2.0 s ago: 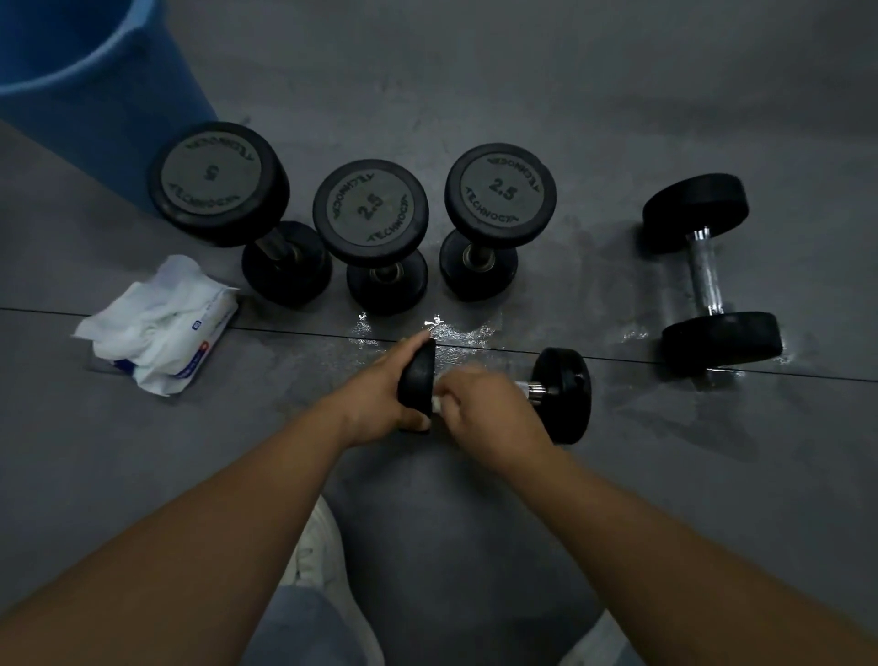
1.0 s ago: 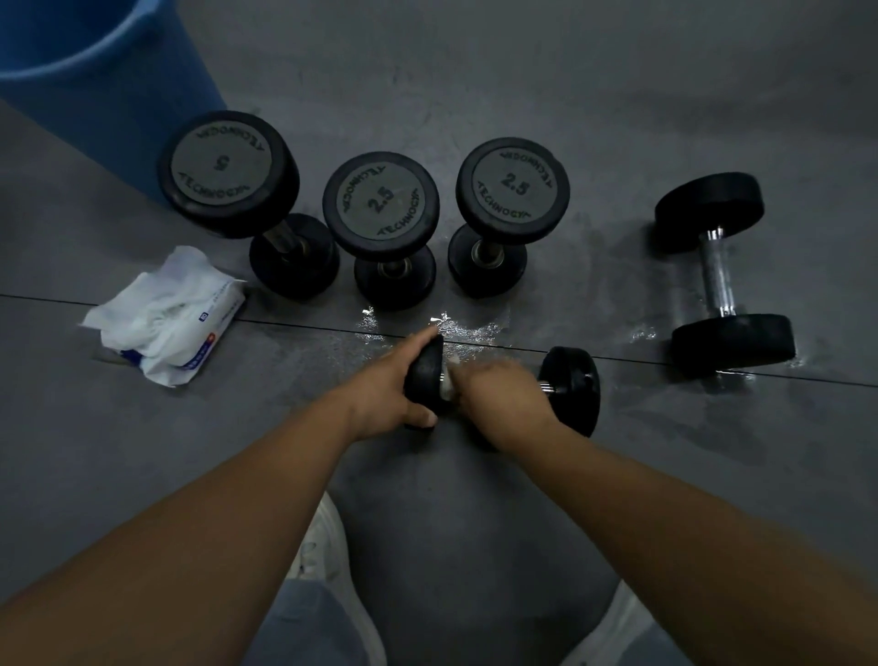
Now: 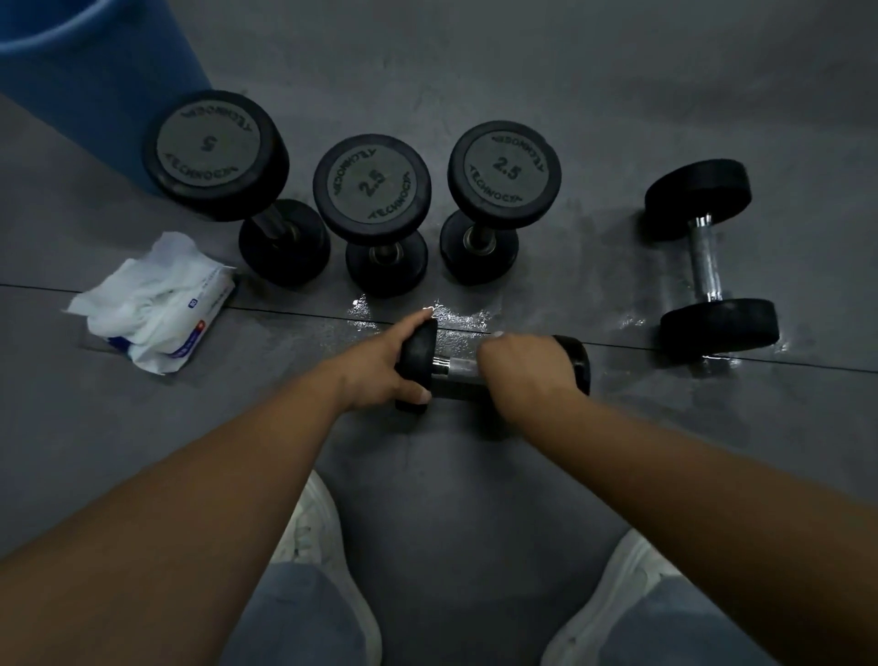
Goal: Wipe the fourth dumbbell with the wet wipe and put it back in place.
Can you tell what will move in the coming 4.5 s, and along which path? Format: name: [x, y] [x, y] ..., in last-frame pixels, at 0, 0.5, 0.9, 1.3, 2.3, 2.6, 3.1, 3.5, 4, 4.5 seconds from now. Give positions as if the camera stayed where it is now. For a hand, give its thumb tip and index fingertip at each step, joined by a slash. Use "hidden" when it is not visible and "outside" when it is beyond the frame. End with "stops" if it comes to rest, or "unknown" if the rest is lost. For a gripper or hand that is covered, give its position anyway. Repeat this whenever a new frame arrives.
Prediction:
crumpled white wet wipe: hidden hidden [465, 351] [462, 354] [454, 362] [443, 347] [443, 334] [461, 325] [446, 348] [445, 385]
left hand: [423, 404]/[429, 312] [423, 405]/[432, 311] [423, 404]/[431, 311] [424, 404]/[431, 311] [424, 405]/[432, 313] [424, 406]/[432, 313] [424, 406]/[432, 312] [425, 406]/[432, 311] [424, 404]/[432, 313] [437, 429]/[436, 332]
right hand: [509, 356]/[497, 350] [448, 389]/[440, 367] [488, 351]/[471, 339] [453, 374]/[447, 357] [473, 374]/[466, 367] [443, 368]/[449, 354] [448, 363]/[445, 344] [456, 353]/[461, 328] [454, 363]/[447, 354] [447, 385]/[448, 375]

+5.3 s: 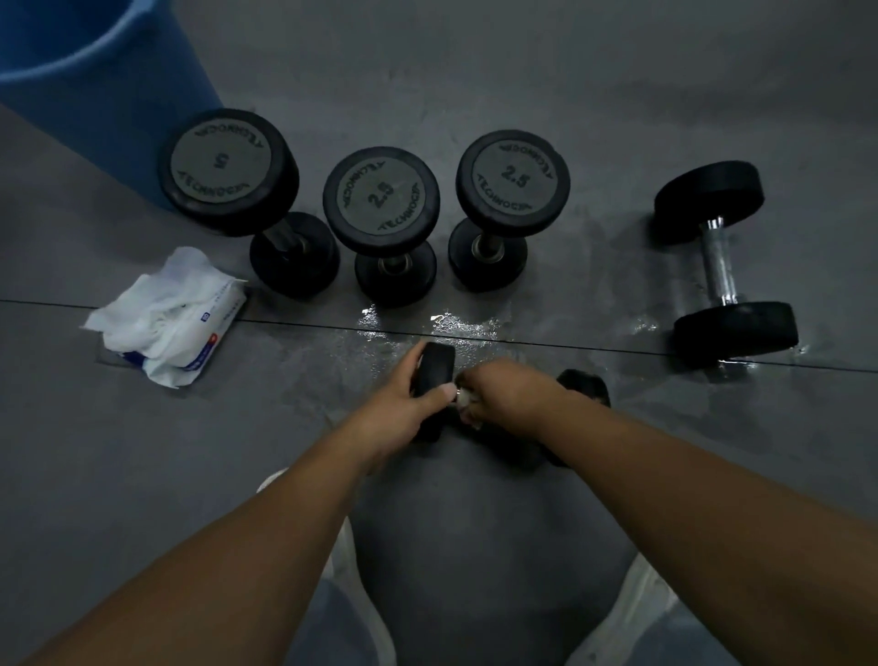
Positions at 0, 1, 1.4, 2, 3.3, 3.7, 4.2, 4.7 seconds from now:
black dumbbell with chrome handle: [509, 404] [510, 381] [512, 378] [517, 409] [509, 367] [502, 365] [504, 370] [504, 389]
crumpled white wet wipe: [468, 405] [536, 367] [523, 386] [503, 416] [490, 371] [481, 365] [484, 365] [493, 387]
left hand: [455, 392]/[434, 344] [460, 348]/[440, 314] [456, 339]/[436, 316] [476, 418]/[444, 375] [457, 361]/[431, 344] [451, 378]/[409, 330] [454, 388]/[417, 321] [449, 403]/[435, 347]
right hand: [467, 418]/[466, 398] [543, 396]/[542, 372] [517, 373]/[510, 367] [524, 424]/[505, 409] [519, 370]/[513, 362] [499, 394]/[500, 361] [494, 376]/[493, 354] [502, 399]/[489, 377]

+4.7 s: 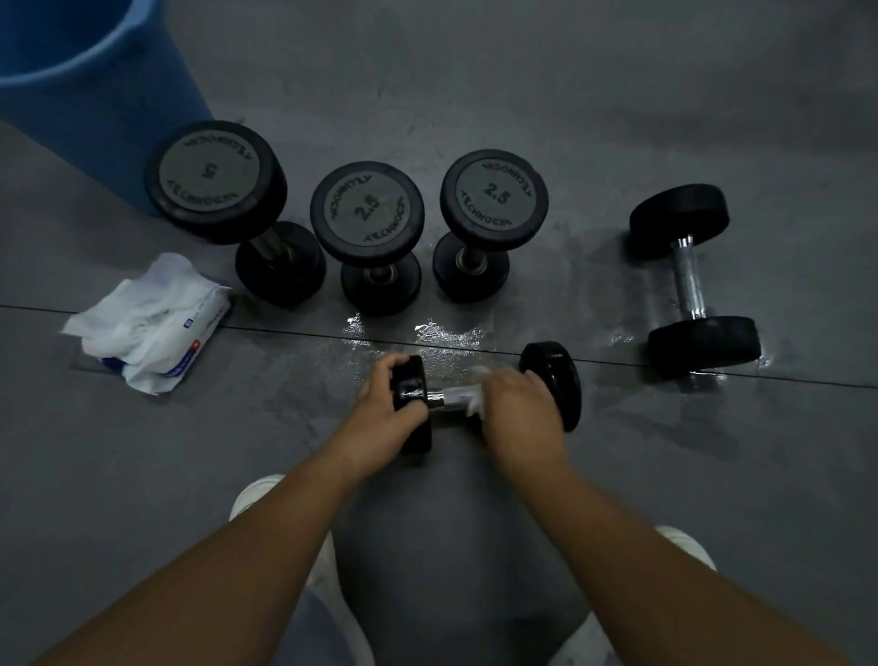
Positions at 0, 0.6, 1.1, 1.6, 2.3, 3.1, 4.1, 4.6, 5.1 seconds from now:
black dumbbell with chrome handle: [484, 397] [486, 402] [487, 400] [490, 400] [488, 410] [486, 407] [489, 405] [486, 375] [486, 369]
crumpled white wet wipe: [475, 395] [505, 393] [532, 391] [494, 400] [440, 413] hidden [440, 403] [446, 372] hidden
left hand: [430, 411]/[417, 356] [417, 371]/[411, 350] [422, 364]/[411, 342] [421, 365]/[412, 345] [432, 386]/[386, 351] [430, 374]/[401, 349] [433, 401]/[404, 344] [424, 423]/[398, 333] [419, 406]/[400, 328]
right hand: [482, 407]/[471, 385] [508, 385]/[505, 375] [500, 411]/[498, 403] [470, 397]/[458, 392] [443, 406]/[433, 403] [499, 396]/[501, 385] [444, 403]/[432, 394] [462, 382]/[447, 356] [479, 383]/[472, 376]

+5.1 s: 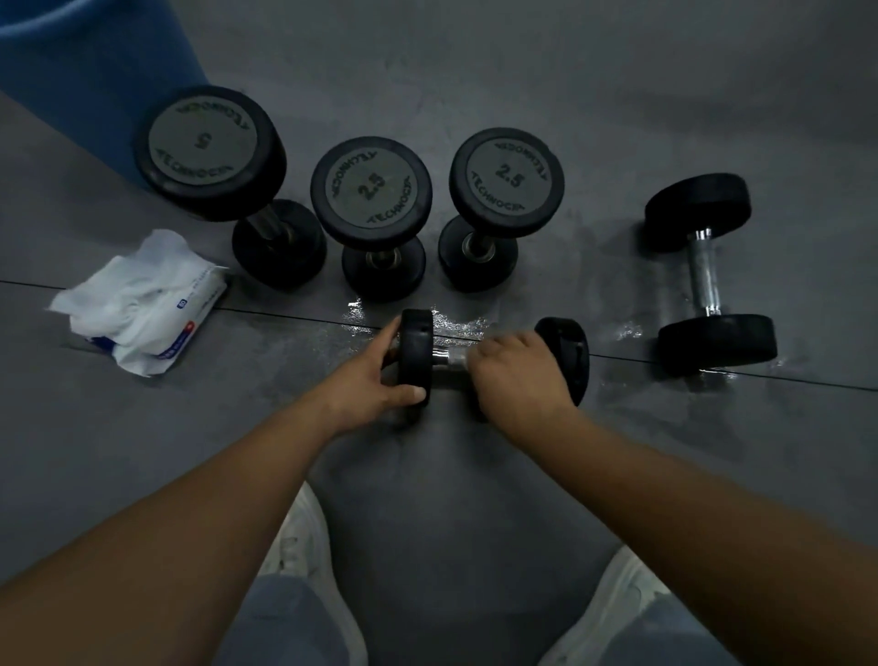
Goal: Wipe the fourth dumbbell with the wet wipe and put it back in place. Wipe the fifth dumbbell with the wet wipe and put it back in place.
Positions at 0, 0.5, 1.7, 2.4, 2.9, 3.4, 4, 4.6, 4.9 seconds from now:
black dumbbell with chrome handle: [491, 361] [488, 361] [497, 357] [490, 360] [492, 359] [495, 357] [491, 376] [610, 386] [678, 421]
crumpled white wet wipe: hidden hidden [446, 351] [508, 355] [483, 356] [459, 357] [471, 341] [711, 363] [794, 377]
left hand: [420, 398]/[403, 316] [436, 378]/[398, 305] [442, 396]/[398, 298] [440, 393]/[398, 299] [447, 394]/[399, 297] [448, 380]/[421, 315] [448, 365]/[437, 349] [672, 417]/[662, 297] [740, 493]/[802, 354]
right hand: [484, 376]/[476, 368] [521, 333]/[512, 321] [453, 357]/[457, 356] [522, 363]/[519, 353] [501, 358]/[499, 343] [466, 377]/[467, 351] [465, 351]/[472, 349] [707, 384]/[709, 308] [778, 384]/[798, 313]

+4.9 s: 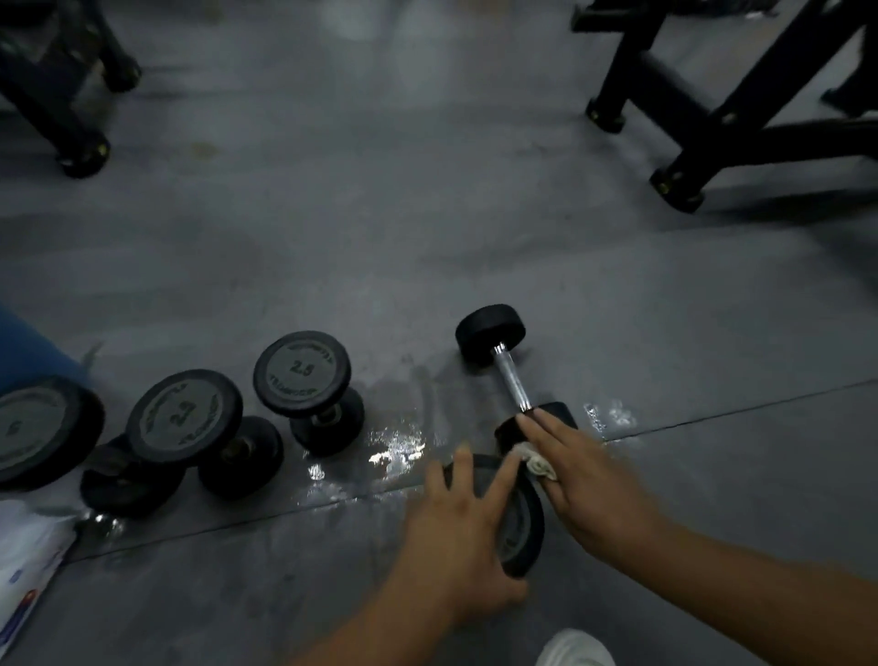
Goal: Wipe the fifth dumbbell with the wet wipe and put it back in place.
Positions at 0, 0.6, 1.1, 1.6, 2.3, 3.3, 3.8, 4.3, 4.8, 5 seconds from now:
black dumbbell with chrome handle: [487, 526] [430, 350] [400, 354] stops
black dumbbell with chrome handle: [512, 378] [512, 378] [512, 378] [512, 378] [497, 388] [334, 638] [326, 605] [330, 574] [327, 565] [326, 563]
crumpled white wet wipe: [536, 461] [498, 319] [473, 329] [544, 335] [541, 404] [282, 629] [264, 595] [268, 596] [281, 575] hidden
left hand: [523, 582]/[518, 447] [463, 374]/[464, 283] [434, 367]/[420, 292] [560, 457]/[534, 387] [486, 452]/[500, 421] outside/[207, 604] outside/[226, 550] outside/[243, 557] outside/[238, 526] [232, 664]/[238, 526]
right hand: [531, 470]/[519, 412] [502, 324]/[501, 275] [476, 334]/[476, 289] [548, 338]/[551, 298] [551, 410]/[530, 363] [282, 651]/[290, 603] [273, 627]/[264, 582] [261, 608]/[267, 583] [305, 594]/[297, 569] [315, 562]/[323, 559]

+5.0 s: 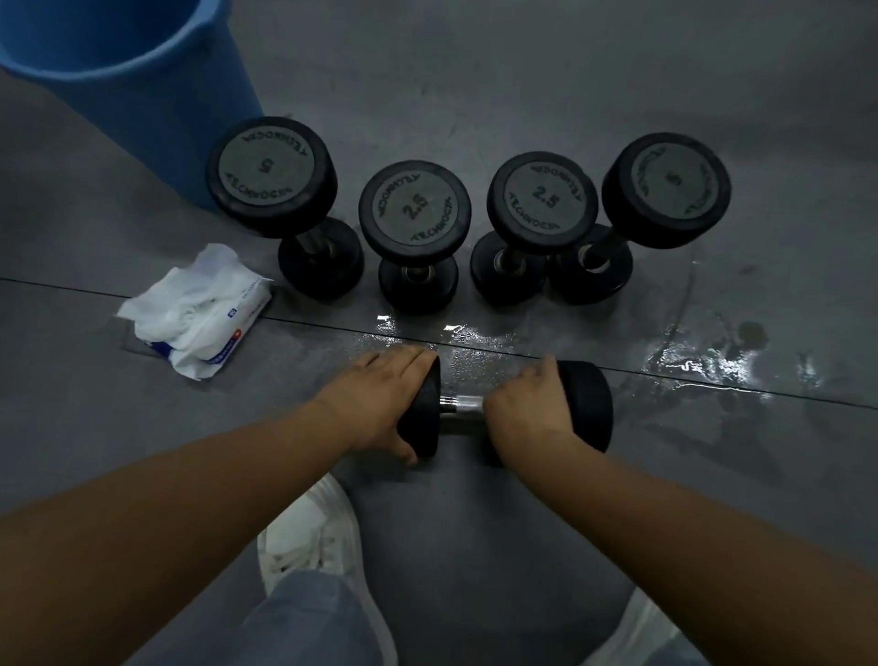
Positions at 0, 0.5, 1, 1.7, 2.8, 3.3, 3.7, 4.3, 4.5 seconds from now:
black dumbbell with chrome handle: [502, 406] [501, 406] [502, 407] [504, 403] [510, 429] [511, 427] [511, 432] [509, 433] [507, 421]
crumpled white wet wipe: hidden hidden hidden hidden [448, 427] [463, 423] [475, 427] [489, 436] [490, 424]
left hand: [418, 457]/[433, 343] [418, 455]/[434, 343] [419, 455]/[435, 342] [419, 452]/[436, 339] [421, 481]/[436, 371] [438, 462]/[432, 383] [428, 477]/[446, 365] [432, 476]/[440, 372] [436, 475]/[430, 368]
right hand: [499, 403]/[500, 402] [528, 405]/[521, 403] [513, 406]/[517, 384] [493, 396]/[479, 376] [446, 444]/[447, 421] [473, 447]/[474, 419] [498, 435]/[496, 416] [510, 453]/[516, 438] [514, 427]/[518, 415]

